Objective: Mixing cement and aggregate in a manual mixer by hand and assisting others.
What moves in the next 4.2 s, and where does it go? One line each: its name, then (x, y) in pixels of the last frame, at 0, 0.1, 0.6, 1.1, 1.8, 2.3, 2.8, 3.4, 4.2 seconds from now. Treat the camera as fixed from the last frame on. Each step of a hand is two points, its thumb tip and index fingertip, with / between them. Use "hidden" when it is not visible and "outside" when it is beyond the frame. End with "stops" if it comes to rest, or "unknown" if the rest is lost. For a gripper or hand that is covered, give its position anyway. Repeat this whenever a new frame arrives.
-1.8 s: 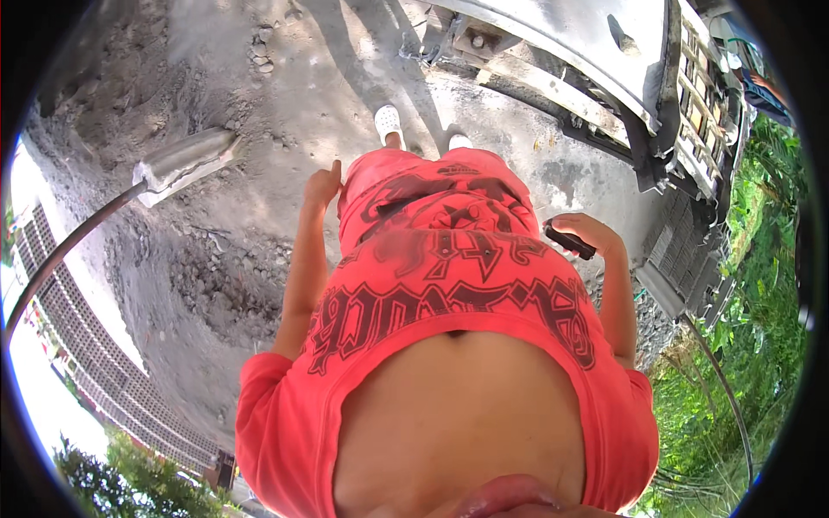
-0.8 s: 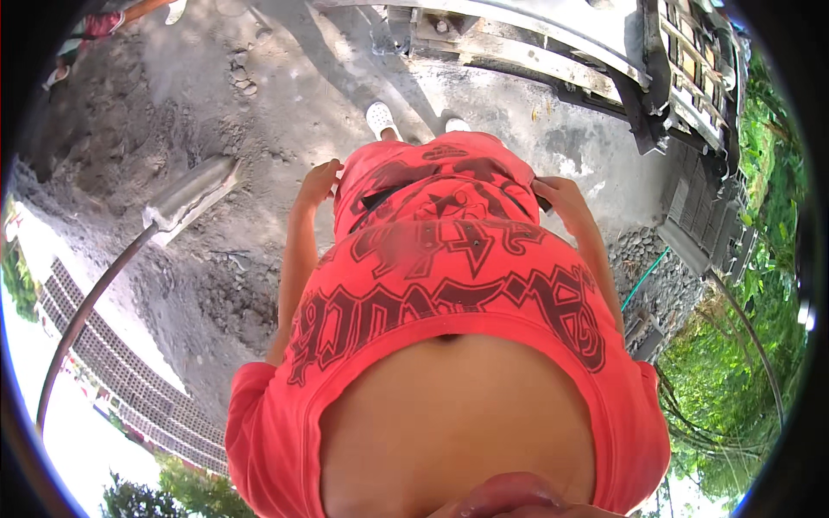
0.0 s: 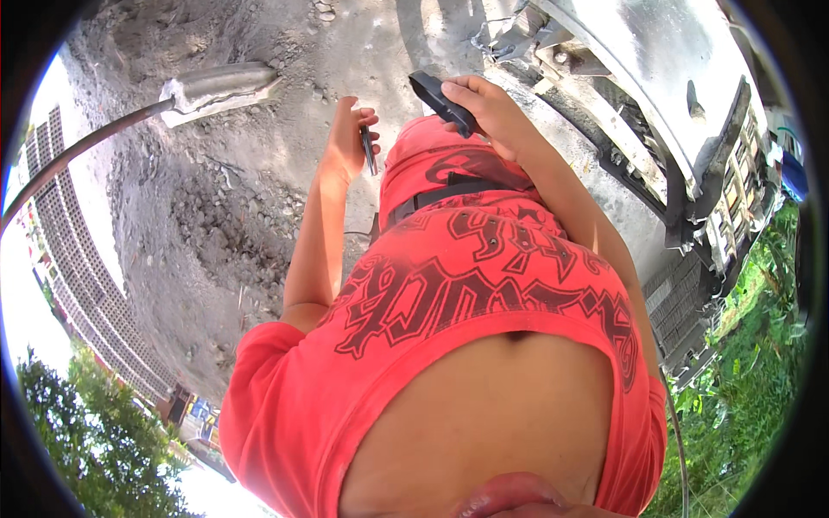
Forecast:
black strap-like device: (440, 102) (451, 105) (385, 155) hidden hidden hidden hidden hidden hidden
thin black device: (369, 150) (356, 174) (380, 187) hidden hidden hidden hidden hidden hidden
left hand: (354, 97)/(375, 115) (355, 125)/(371, 145) (358, 147)/(393, 159) (365, 148)/(389, 160) (493, 91)/(509, 115) (441, 81)/(453, 104) (411, 85)/(422, 107) (480, 80)/(487, 101) (455, 67)/(460, 82)
right hand: (444, 84)/(438, 88) (453, 87)/(447, 93) (383, 149)/(387, 141) (378, 210)/(380, 205) (338, 188)/(340, 176) (333, 159)/(336, 145) (335, 153)/(338, 141) (346, 128)/(345, 122) (350, 128)/(353, 123)

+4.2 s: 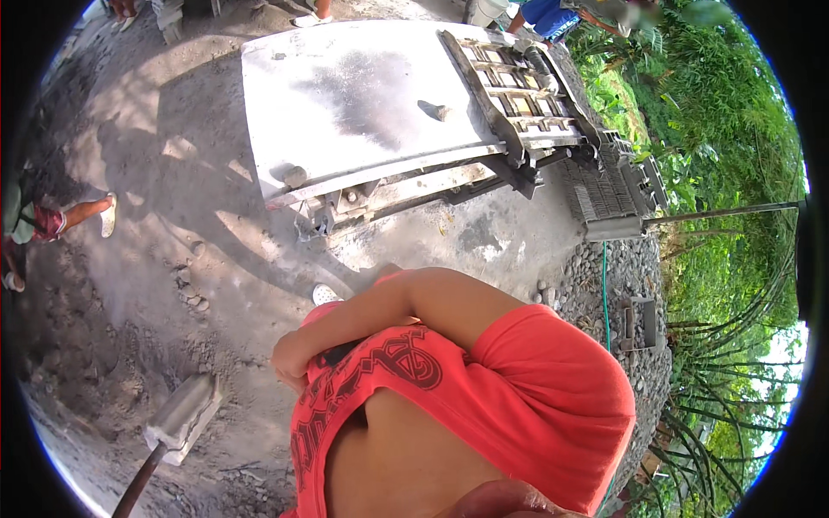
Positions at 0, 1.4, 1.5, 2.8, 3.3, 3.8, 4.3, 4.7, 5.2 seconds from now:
small gray stone: (442, 113) (414, 126) (419, 130) hidden hidden hidden hidden hidden hidden
rounded gray stone: (295, 176) (285, 186) (273, 183) hidden hidden hidden hidden hidden hidden
left hand: (311, 277)/(324, 280) (297, 181)/(285, 181) (281, 187)/(271, 186) (466, 209)/(461, 208) (307, 284)/(303, 276) (186, 334)/(186, 333) (191, 259)/(193, 257) (172, 233)/(178, 237) (150, 207)/(154, 206)
right hand: (297, 374)/(296, 368) (409, 139)/(403, 131) (408, 146)/(400, 139) (613, 173)/(608, 156) (320, 223)/(311, 224) (224, 297)/(220, 284) (210, 199)/(218, 191) (187, 170)/(188, 169) (167, 170)/(176, 170)

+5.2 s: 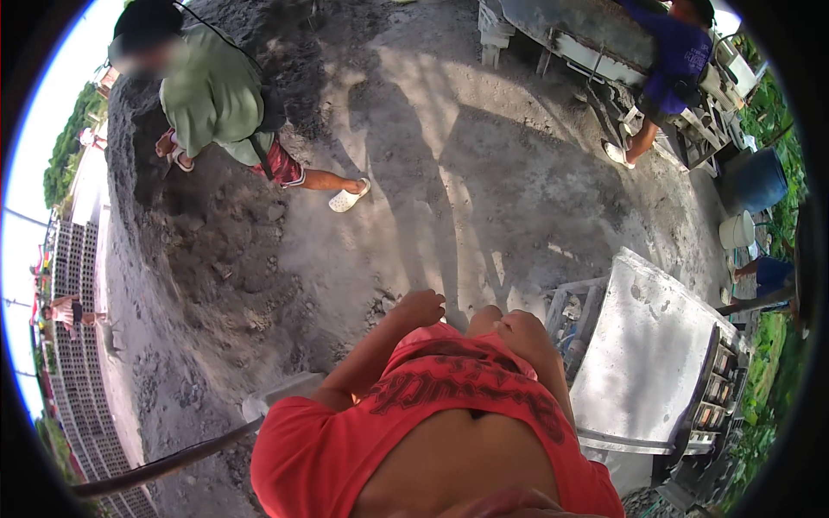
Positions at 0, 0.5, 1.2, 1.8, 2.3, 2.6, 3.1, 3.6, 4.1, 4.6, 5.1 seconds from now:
left hand: (440, 310)/(440, 304) (487, 263)/(487, 258) (524, 205)/(517, 208) (503, 124)/(500, 130) (449, 216)/(450, 223) (467, 242)/(470, 248) (455, 175)/(458, 177) (481, 242)/(485, 246) (447, 293)/(464, 287) (441, 306)/(455, 297) (403, 311)/(411, 310)
right hand: (497, 329)/(500, 325) (545, 265)/(544, 262) (591, 220)/(587, 219) (589, 123)/(590, 127) (525, 102)/(522, 106) (521, 117)/(520, 119) (549, 122)/(542, 125) (550, 147)/(547, 152) (429, 212)/(418, 215) (419, 248)/(421, 248) (348, 298)/(359, 297)

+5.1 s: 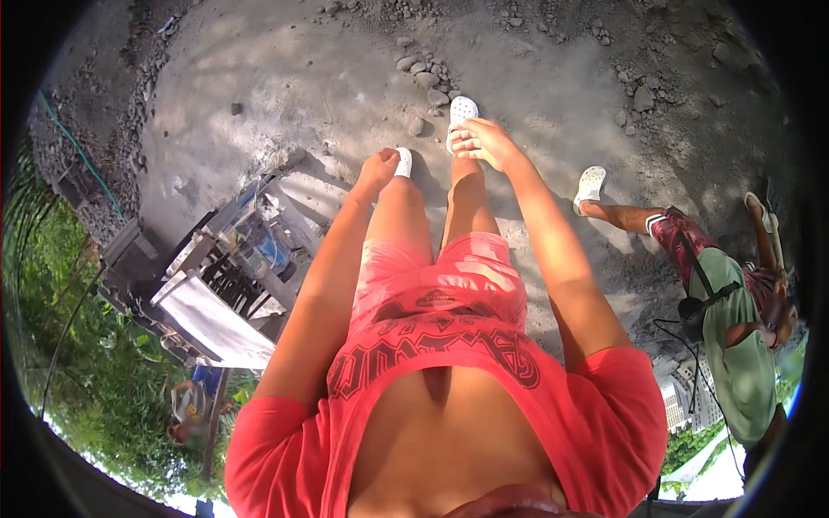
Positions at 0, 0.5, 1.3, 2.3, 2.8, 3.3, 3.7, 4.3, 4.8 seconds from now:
handful of gray stones: (426, 80) (426, 80) (419, 76) (423, 85) (369, 157) (283, 210) (231, 139) (508, 134) (142, 57)
large gray stone: (438, 98) (438, 98) (426, 93) (424, 97) (499, 212) (469, 141) hidden hidden hidden
left hand: (397, 154)/(395, 154) (422, 104)/(414, 97) (425, 78)/(425, 78) (409, 80)/(420, 81) (359, 139)/(372, 150) (270, 198)/(283, 193) (206, 127)/(224, 131) (294, 79)/(315, 55) (198, 115)/(219, 104)
right hand: (459, 122)/(451, 129) (443, 112)/(435, 116) (430, 83)/(427, 87) (415, 100)/(425, 87) (502, 216)/(506, 202) (473, 133)/(477, 130) (37, 241)/(32, 224) (528, 119)/(510, 112) (186, 49)/(190, 59)

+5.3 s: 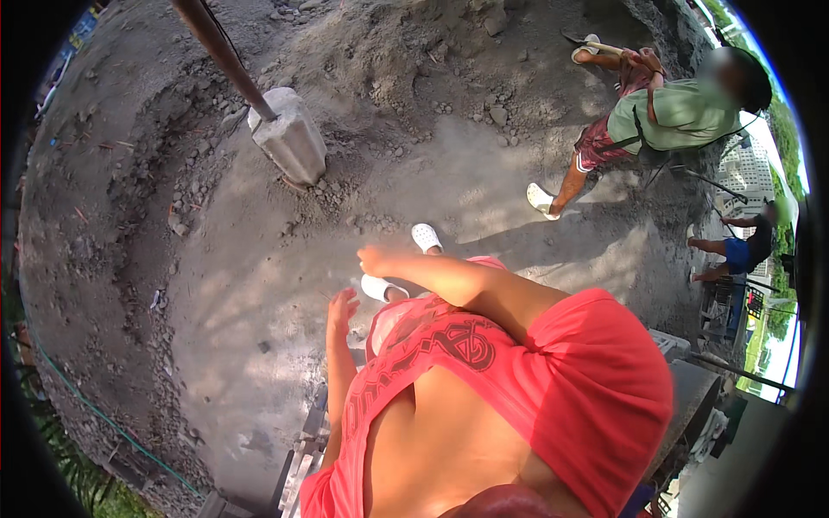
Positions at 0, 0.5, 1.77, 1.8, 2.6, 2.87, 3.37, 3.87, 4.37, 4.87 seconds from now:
rough gray stone: hidden hidden (399, 274) (398, 274) (386, 361) (399, 375) hidden hidden hidden hidden
handful of small stones: hidden (391, 228) (395, 241) (394, 240) (467, 239) (503, 239) hidden hidden hidden hidden
left hand: (342, 297)/(348, 288) (337, 294)/(340, 296) (423, 288)/(416, 280) (422, 287)/(416, 280) (380, 359)/(390, 356) (382, 388)/(392, 376) unknown
right hand: (363, 277)/(366, 275) (501, 231)/(503, 235) (406, 252)/(395, 255) (408, 253)/(396, 254) (565, 237)/(575, 235) (491, 234)/(497, 235) unknown

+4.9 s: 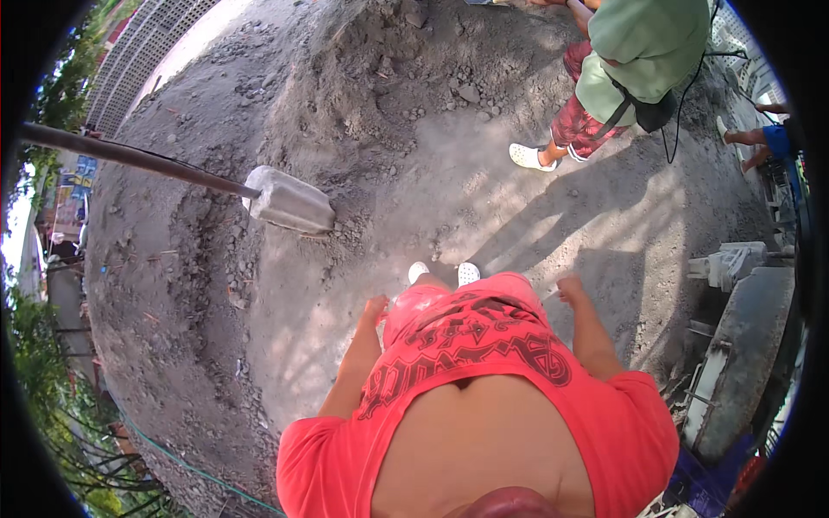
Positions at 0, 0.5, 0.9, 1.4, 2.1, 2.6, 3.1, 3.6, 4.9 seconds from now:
left hand: (386, 297)/(389, 296) (382, 285)/(386, 289) (368, 286)/(373, 290) (349, 293)/(355, 298) (457, 332)/(457, 331) (563, 362)/(555, 375) (598, 355)/(597, 348) (637, 352)/(637, 348) (668, 356)/(666, 348)
right hand: (556, 282)/(556, 286) (521, 304)/(527, 305) (508, 288)/(506, 289) (480, 344)/(483, 346) (476, 364)/(478, 365) (501, 375)/(500, 374) (513, 398)/(514, 399) (554, 404)/(550, 405) (685, 386)/(680, 385)

